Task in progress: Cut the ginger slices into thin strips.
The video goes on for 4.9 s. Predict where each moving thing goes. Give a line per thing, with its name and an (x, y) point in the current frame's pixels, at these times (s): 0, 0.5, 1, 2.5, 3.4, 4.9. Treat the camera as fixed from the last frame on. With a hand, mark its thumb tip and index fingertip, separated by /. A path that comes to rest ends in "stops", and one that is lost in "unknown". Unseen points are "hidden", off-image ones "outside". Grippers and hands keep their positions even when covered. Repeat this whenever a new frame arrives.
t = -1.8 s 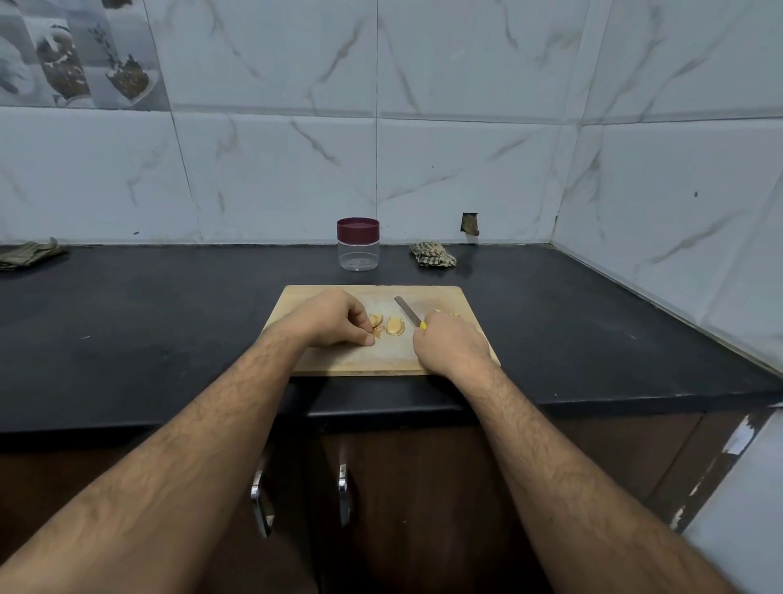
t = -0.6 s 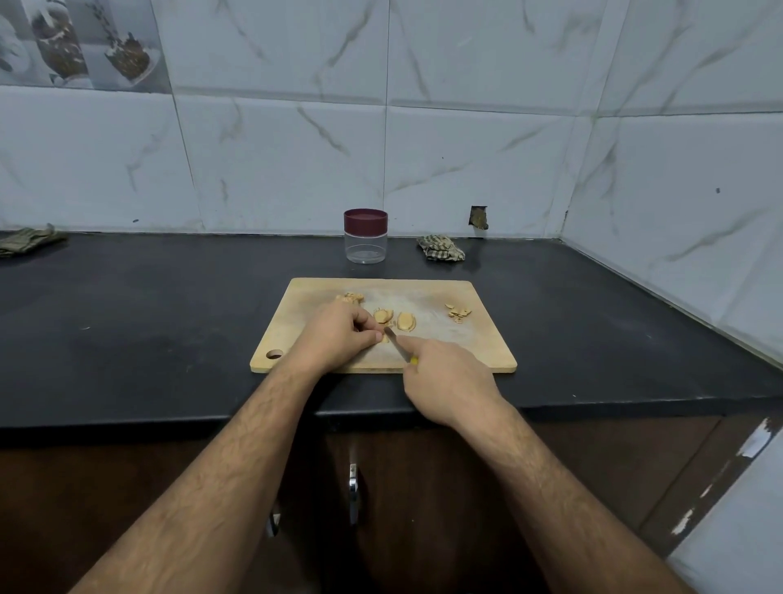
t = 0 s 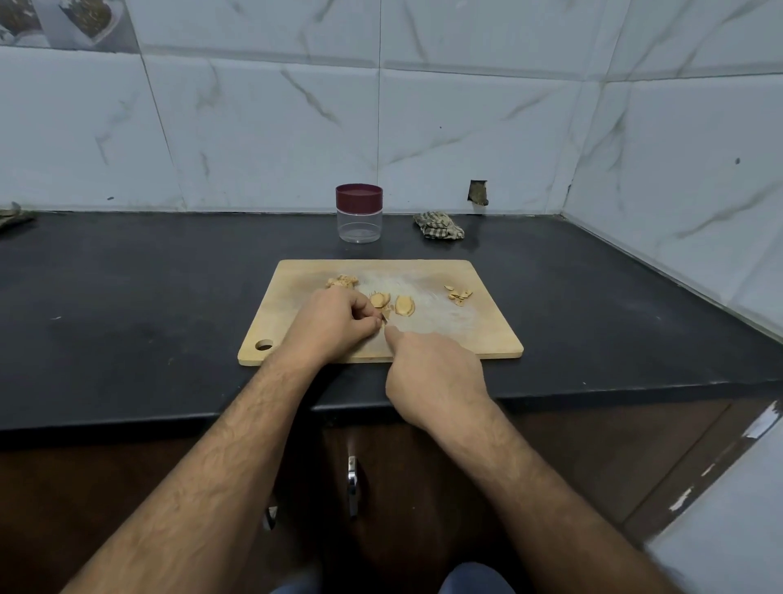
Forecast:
right hand: (405, 358)/(384, 314) (412, 360)/(392, 316) (402, 356)/(383, 319) (401, 358)/(382, 319) (407, 361)/(384, 323) (397, 361)/(377, 329)

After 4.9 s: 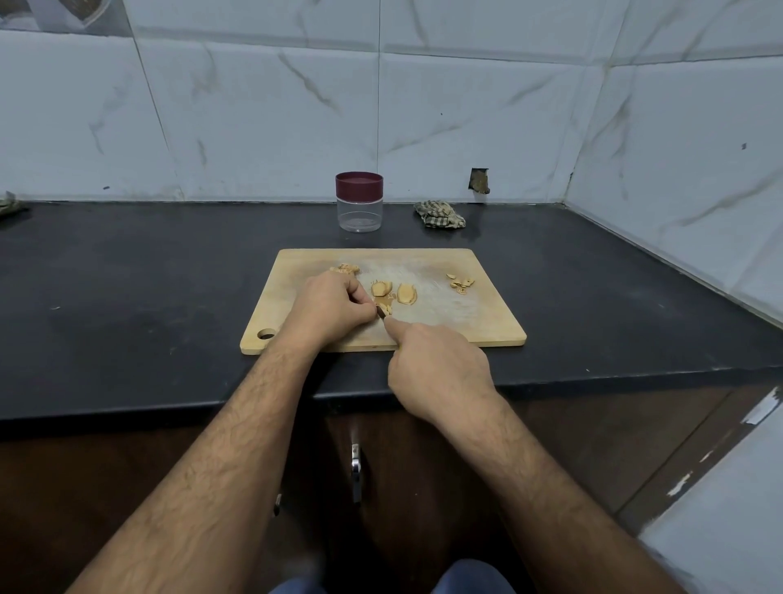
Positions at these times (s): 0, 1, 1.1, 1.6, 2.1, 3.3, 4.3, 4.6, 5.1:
yellow-handled knife: (383, 316) (404, 331) (408, 327) (382, 314) (377, 314) (416, 313) (423, 306) stops
left hand: (369, 306)/(371, 312) (369, 302)/(362, 316) (365, 297)/(362, 315) (342, 271)/(357, 291) (348, 275)/(358, 292) (361, 294)/(371, 292) (383, 287)/(379, 278) (384, 283)/(377, 276) (375, 296)/(374, 293)
right hand: (401, 349)/(380, 318) (425, 350)/(397, 335) (428, 346)/(398, 321) (394, 335)/(375, 300) (388, 341)/(371, 302) (440, 346)/(414, 295) (435, 323)/(423, 279) stops

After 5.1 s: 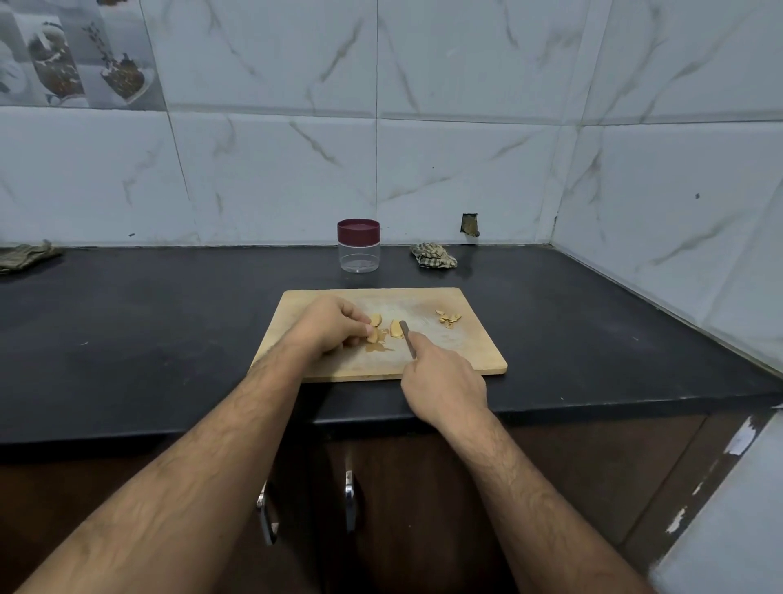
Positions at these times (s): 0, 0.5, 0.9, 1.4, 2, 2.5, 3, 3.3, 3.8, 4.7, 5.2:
yellow-handled knife: (407, 337) (392, 349) (392, 348) (386, 343) (391, 346) (387, 349) (393, 357) (389, 349) stops
left hand: (369, 331)/(368, 328) (380, 345)/(378, 342) stops
right hand: (419, 358)/(409, 320) (408, 366)/(386, 331) (405, 361)/(384, 335) (401, 360)/(381, 337) (413, 365)/(391, 334) (406, 364)/(384, 338) (418, 382)/(391, 348) (412, 371)/(389, 339) (403, 371)/(380, 343) (406, 370)/(384, 334) (404, 367)/(381, 335)

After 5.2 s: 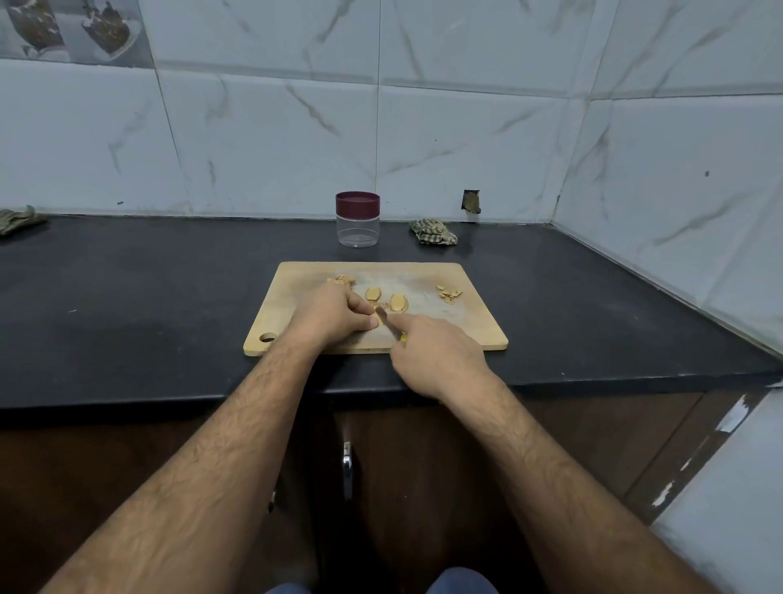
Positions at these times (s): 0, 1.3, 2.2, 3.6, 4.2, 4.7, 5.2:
right hand: (405, 339)/(382, 308) (402, 343)/(383, 308) (409, 353)/(387, 322) (402, 357)/(385, 320) (402, 344)/(382, 315) (394, 339)/(370, 308) (408, 354)/(388, 318)

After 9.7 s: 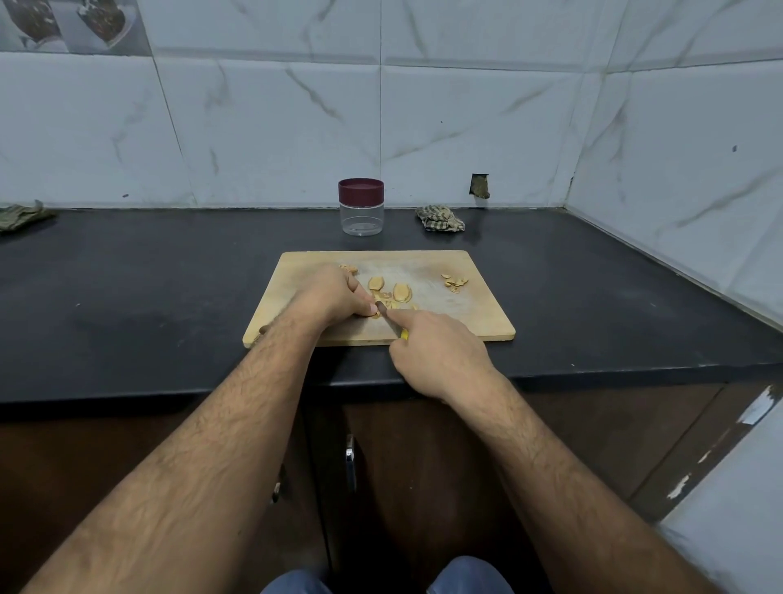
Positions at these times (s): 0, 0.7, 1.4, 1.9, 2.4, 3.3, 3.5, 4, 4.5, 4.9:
yellow-handled knife: (389, 318) (389, 322) (402, 326) (367, 303) (409, 308) (422, 306) (408, 296) (394, 299) (396, 303) (390, 307)
round ginger slice: (377, 307) (384, 307) (382, 305) (380, 297) (417, 302) (423, 296) stops
oval ginger slice: (376, 283) (376, 283) (376, 283) (376, 283) (376, 283) (376, 283) (376, 283) (373, 278) (370, 307) (370, 307)
left hand: (377, 311)/(375, 307) (376, 311)/(373, 308) (354, 286)/(357, 301) (346, 283)/(353, 291) (349, 285)/(357, 293) (353, 286)/(357, 294) (351, 284)/(352, 281) (364, 276)/(375, 269) (364, 291)/(369, 273) (367, 302)/(363, 291)
right hand: (401, 335)/(380, 300) (412, 350)/(390, 322) (413, 338)/(397, 304) (375, 329)/(363, 306) (418, 337)/(407, 303) (436, 327)/(416, 287) (423, 316)/(403, 283) (402, 316)/(391, 296) (403, 320)/(391, 290) (404, 327)/(386, 291)

